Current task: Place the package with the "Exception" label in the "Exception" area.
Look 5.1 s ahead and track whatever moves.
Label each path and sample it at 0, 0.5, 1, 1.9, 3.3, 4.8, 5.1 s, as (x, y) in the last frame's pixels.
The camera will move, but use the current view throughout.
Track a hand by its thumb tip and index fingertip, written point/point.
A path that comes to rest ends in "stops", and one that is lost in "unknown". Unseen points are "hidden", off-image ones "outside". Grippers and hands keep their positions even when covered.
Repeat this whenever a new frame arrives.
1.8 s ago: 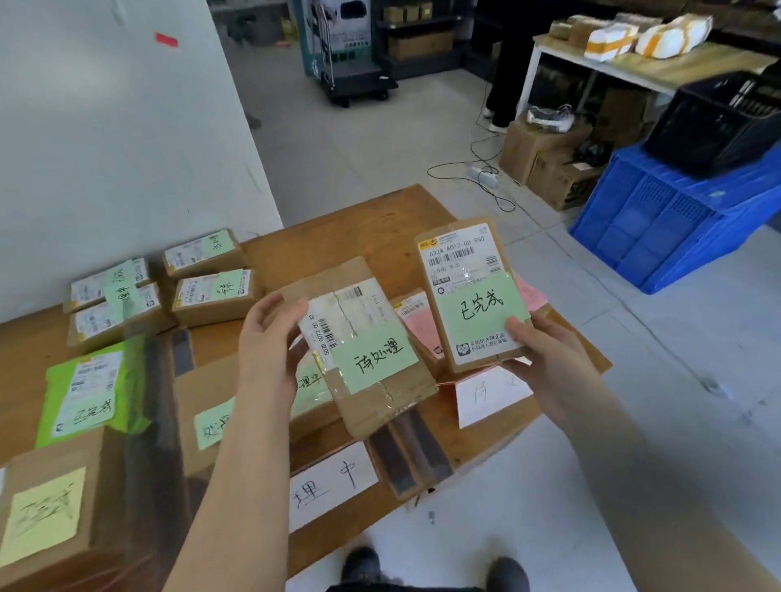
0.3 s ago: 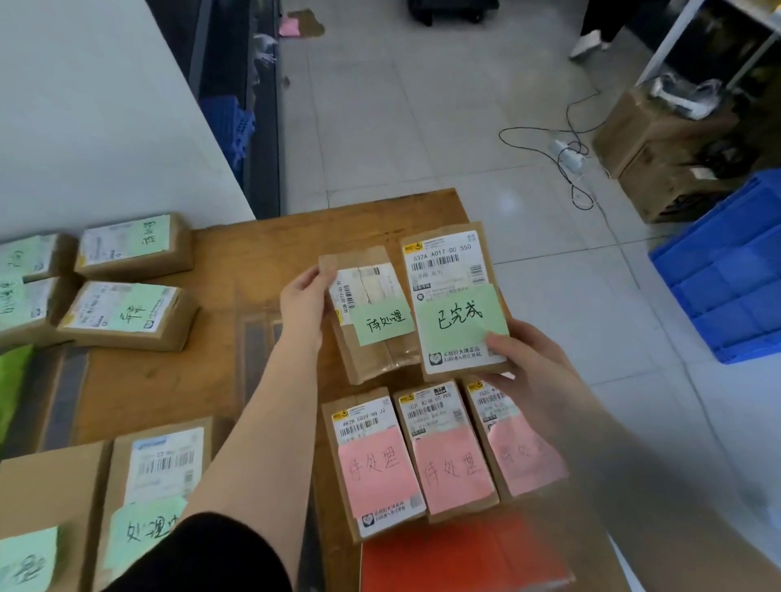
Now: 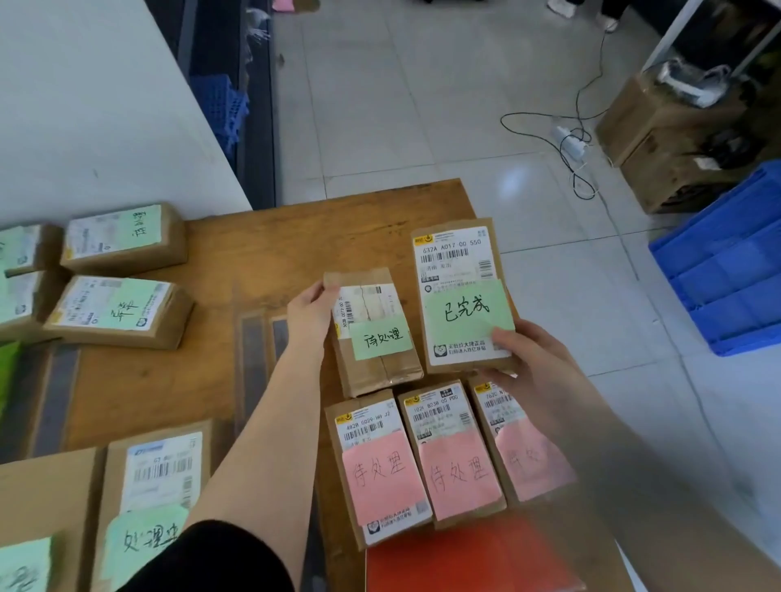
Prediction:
flat taped cardboard box with green 待处理 (Pending) note: (372, 331) (353, 327) stops
small cardboard box with green 已完成 (Completed) note: (463, 295) (442, 332) outside hidden outside hidden outside
left hand: (337, 287)/(324, 280) (389, 348)/(388, 323) outside unknown
right hand: (491, 333)/(487, 321) (485, 391)/(469, 354) outside unknown

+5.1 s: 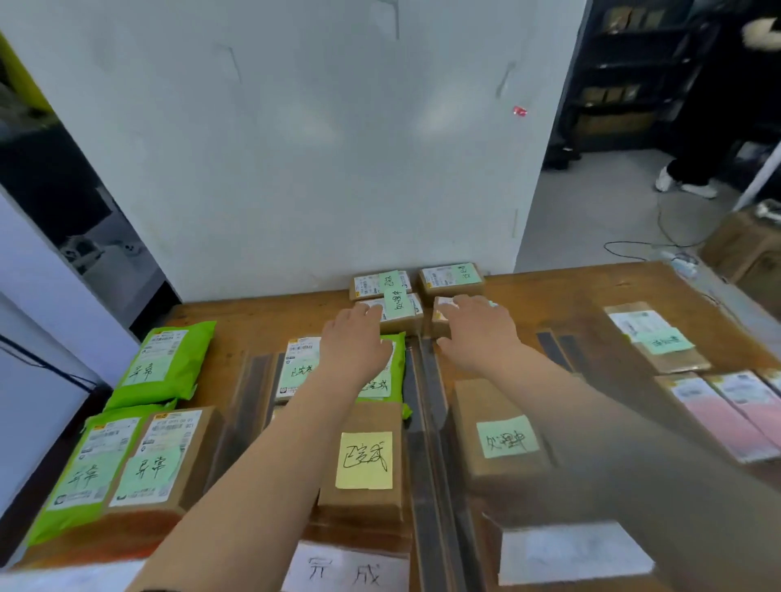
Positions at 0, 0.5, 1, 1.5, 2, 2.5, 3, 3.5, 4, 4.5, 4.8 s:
small cardboard box with green 处理中 (Processing) note: (393, 311) (393, 311) (391, 312) (392, 298) (350, 268) (336, 398) (237, 526) outside outside outside outside
small cardboard box with green 异常 (Exception) note: (454, 311) (454, 311) (462, 318) (464, 312) (458, 294) (448, 340) (368, 395) (79, 573) outside (57, 412) (116, 368)
left hand: (387, 333)/(376, 300) (382, 327)/(373, 301) (378, 316)/(361, 314) (378, 298)/(358, 290) (321, 267)/(309, 263) (286, 358)/(256, 347) (162, 479)/(134, 457) outside outside outside outside
right hand: (438, 330)/(441, 302) (464, 322)/(463, 305) (476, 313)/(497, 307) (478, 300)/(496, 301) (489, 289)/(486, 287) (480, 385)/(468, 368) (389, 492)/(380, 440) outside outside (41, 460)/(42, 452) (94, 407)/(102, 403)

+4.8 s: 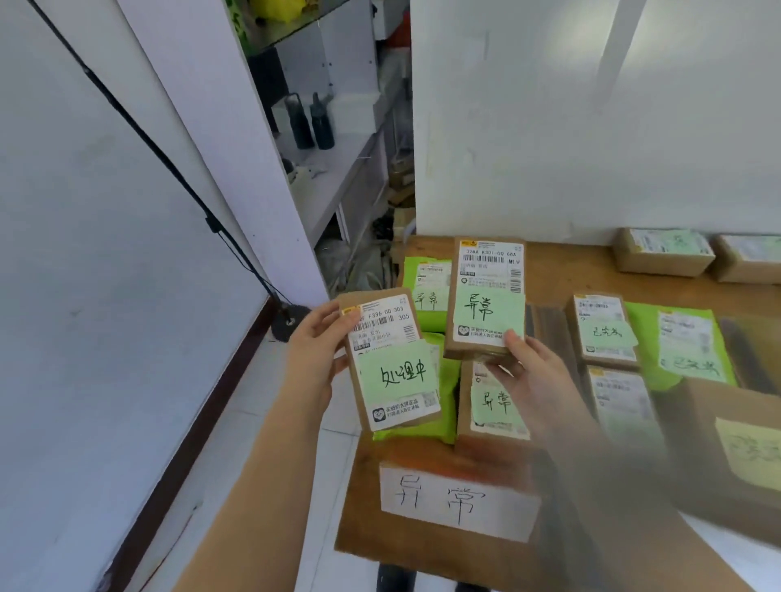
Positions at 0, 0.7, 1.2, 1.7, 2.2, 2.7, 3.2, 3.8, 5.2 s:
small cardboard box with green 处理中 (Processing) note: (390, 361) (405, 323) (411, 320) (511, 351) outside outside outside outside outside
small cardboard box with green 异常 (Exception) note: (488, 297) (496, 297) (504, 309) (500, 309) stops
left hand: (357, 313)/(349, 302) (391, 289)/(387, 284) (398, 286)/(395, 280) (485, 291)/(471, 275) outside outside outside outside outside
right hand: (503, 335)/(495, 331) (503, 302)/(506, 311) (509, 313)/(527, 312) (534, 344)/(540, 328) outside outside outside outside outside

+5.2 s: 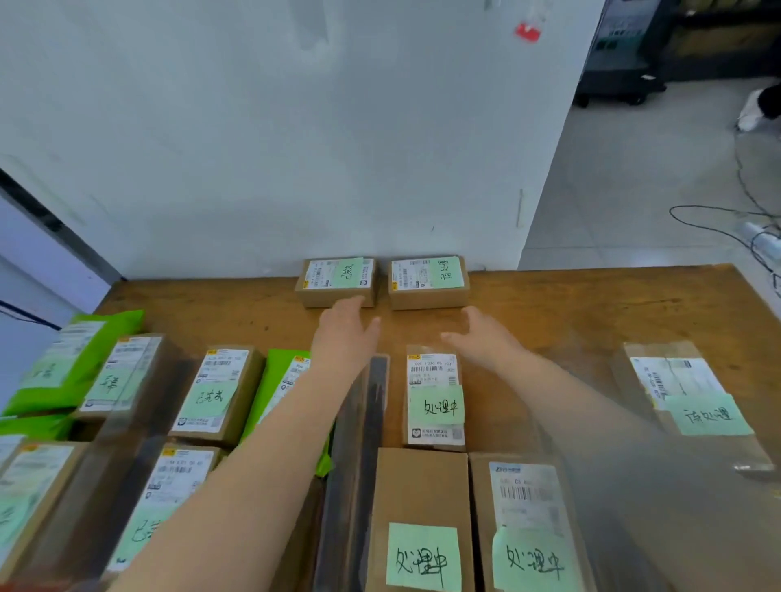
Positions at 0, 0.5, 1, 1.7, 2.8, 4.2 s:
small cardboard box with green 已完成 (Completed) note: (337, 280) (337, 280) (330, 282) (317, 255) outside outside
small cardboard box with green 待处理 (Pending) note: (428, 281) (428, 281) (412, 289) (468, 259) outside outside
left hand: (375, 313)/(358, 288) (315, 279)/(293, 276) (307, 281)/(293, 286) (271, 241)/(264, 233) outside outside
right hand: (440, 331)/(462, 306) (432, 281)/(462, 263) (429, 280)/(446, 280) (485, 275)/(517, 269) unknown

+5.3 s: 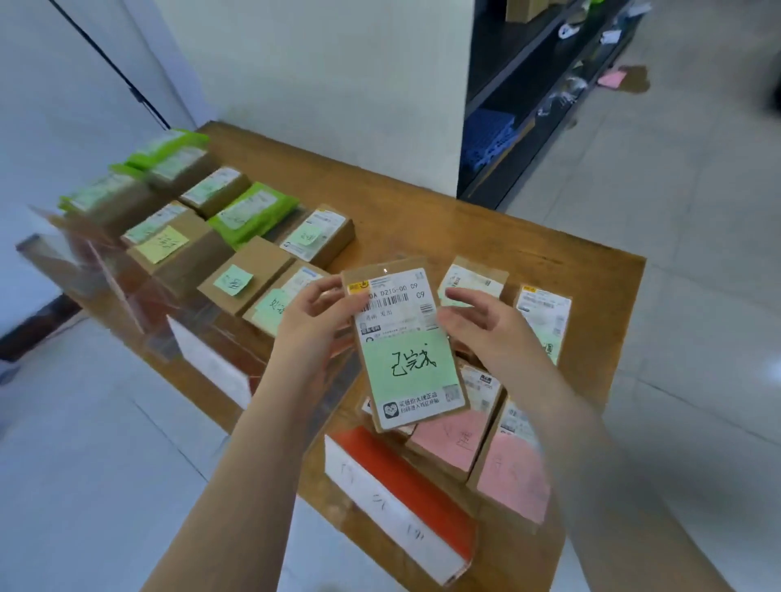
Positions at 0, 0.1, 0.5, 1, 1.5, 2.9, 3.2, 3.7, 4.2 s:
small cardboard box with green 已完成 (Completed) note: (404, 345) (358, 349) (24, 420) outside outside (130, 209) (141, 216) (115, 202) (115, 207)
left hand: (369, 297)/(355, 284) (310, 296)/(296, 284) outside outside outside (117, 202)/(133, 195) (130, 210)/(145, 204) (101, 206)/(110, 188) (88, 266)/(109, 251)
right hand: (433, 306)/(438, 286) (359, 342)/(373, 301) outside/(53, 370) outside outside (126, 209)/(137, 199) (125, 216)/(152, 208) (109, 210)/(146, 202) (102, 284)/(125, 265)

